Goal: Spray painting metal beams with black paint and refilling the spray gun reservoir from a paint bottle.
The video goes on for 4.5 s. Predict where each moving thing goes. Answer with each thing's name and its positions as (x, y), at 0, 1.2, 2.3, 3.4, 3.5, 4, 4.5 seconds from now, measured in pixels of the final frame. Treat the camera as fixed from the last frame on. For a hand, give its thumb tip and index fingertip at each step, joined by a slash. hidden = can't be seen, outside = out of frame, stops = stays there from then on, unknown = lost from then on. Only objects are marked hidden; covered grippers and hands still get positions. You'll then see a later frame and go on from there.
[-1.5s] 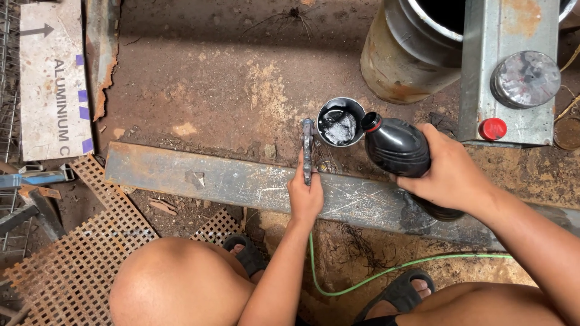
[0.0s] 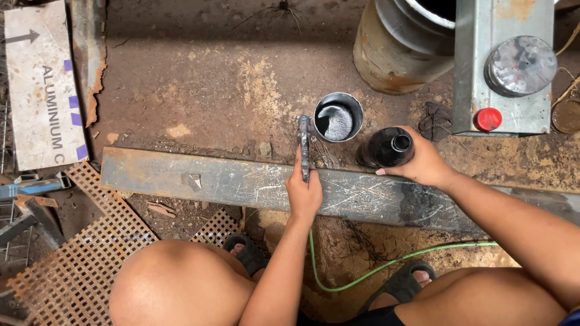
red bottle cap: (488, 119) (488, 119) (410, 151) (405, 147) (405, 146) (401, 148) (408, 148)
left hand: (311, 172)/(302, 151) (316, 169)/(302, 146) (320, 169)/(305, 146) (322, 171)/(314, 151) stops
right hand: (382, 173)/(390, 131) (435, 209)/(457, 199) (412, 159)/(406, 141) (406, 157)/(418, 148) (405, 158)/(420, 148) (406, 157)/(405, 147) (396, 153)/(412, 144)

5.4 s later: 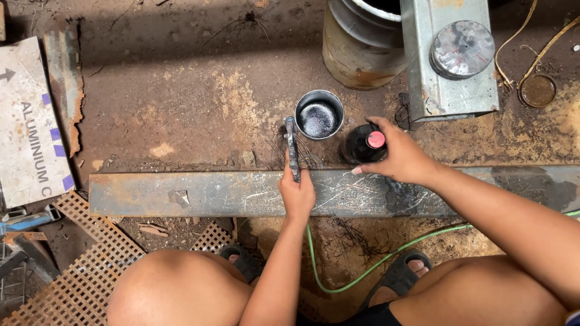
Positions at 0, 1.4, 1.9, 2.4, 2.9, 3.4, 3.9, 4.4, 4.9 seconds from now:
black plastic paint bottle: (362, 145) hidden (563, 291) (570, 293) (570, 293) hidden hidden hidden hidden
metal spray gun with paint cup: (303, 124) (306, 127) (310, 128) (317, 125) (324, 125) (328, 125) (327, 123) (326, 111) (321, 121)
round paint-stained metal lid: (462, 49) (462, 49) (462, 49) (462, 49) (461, 53) (358, 107) (355, 103) (381, 81) (363, 89)
green air hose: (362, 277) (362, 277) (362, 277) (362, 277) (362, 277) (362, 277) (362, 277) (344, 281) (335, 281)
left hand: (304, 171)/(293, 152) (311, 167)/(312, 162) (312, 165)/(312, 158) (318, 164)/(307, 145) (320, 165)/(305, 141) (322, 165)/(306, 141) (316, 168)/(300, 137) (297, 165)/(296, 126) (286, 171)/(285, 180)

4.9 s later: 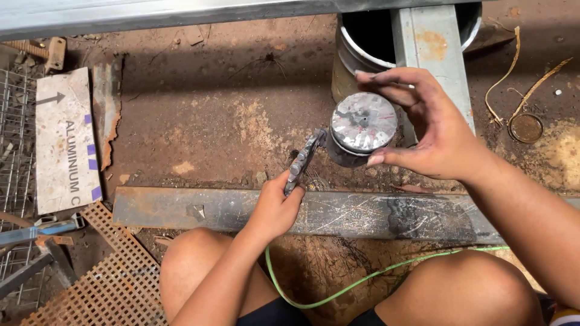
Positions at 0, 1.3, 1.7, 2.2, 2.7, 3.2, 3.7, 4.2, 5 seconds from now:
metal spray gun with paint cup: (332, 145) (317, 203) (315, 210) (318, 222) (314, 225) (314, 230) (319, 204) (322, 210) (311, 210)
round paint-stained metal lid: (364, 121) (347, 149) (348, 147) (357, 146) (360, 137) (362, 133) (366, 128) (374, 136) (378, 119)
green air hose: (340, 292) (373, 313) (369, 311) (371, 312) (368, 311) (362, 304) (366, 303) (318, 289) (356, 305)
left hand: (300, 187)/(299, 195) (371, 192)/(388, 125) (381, 186)/(389, 130) (385, 193)/(389, 107) (389, 170)/(387, 105) (390, 154)/(380, 93) (412, 159)/(395, 84) (431, 158)/(425, 100) (414, 141)/(416, 81)
right hand: (373, 162)/(380, 82) (341, 190)/(350, 127) (343, 184)/(359, 133) (349, 184)/(366, 124) (359, 165)/(368, 130) (374, 154)/(376, 120) (358, 159)/(377, 119) (378, 153)/(383, 118) (382, 136)/(381, 128)

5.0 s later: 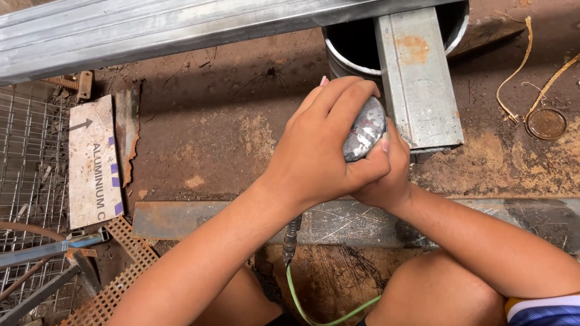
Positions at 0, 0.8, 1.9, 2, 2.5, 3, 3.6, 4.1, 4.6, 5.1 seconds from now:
metal spray gun with paint cup: (295, 222) (352, 163) (297, 210) (291, 219) (294, 218) (296, 211) (303, 206) (313, 152) (353, 159) (376, 53)
round paint-stained metal lid: (361, 128) (363, 120) (366, 118) (369, 121) (364, 130) (360, 135) (381, 151) (367, 71) (395, 27) outside
green air hose: (344, 318) (339, 314) (338, 294) (337, 292) (336, 313) (339, 322) (309, 314) (357, 299) (375, 284) (408, 256)
left hand: (379, 151)/(374, 91) (384, 140)/(372, 84) (380, 133)/(376, 75) (382, 138)/(381, 78) (388, 151)/(373, 94) (375, 153)/(363, 104) (390, 168)/(402, 118) (382, 80)/(377, 29) (417, 77)/(405, 43) (407, 10)/outside
right hand: (361, 145)/(361, 137) (361, 142)/(363, 131) (376, 136)/(371, 106) (375, 136)/(371, 107) (363, 147)/(366, 110) (358, 148)/(354, 114) (366, 156)/(369, 131) (366, 157)/(349, 114) (333, 164)/(337, 167) (350, 94)/(347, 66)

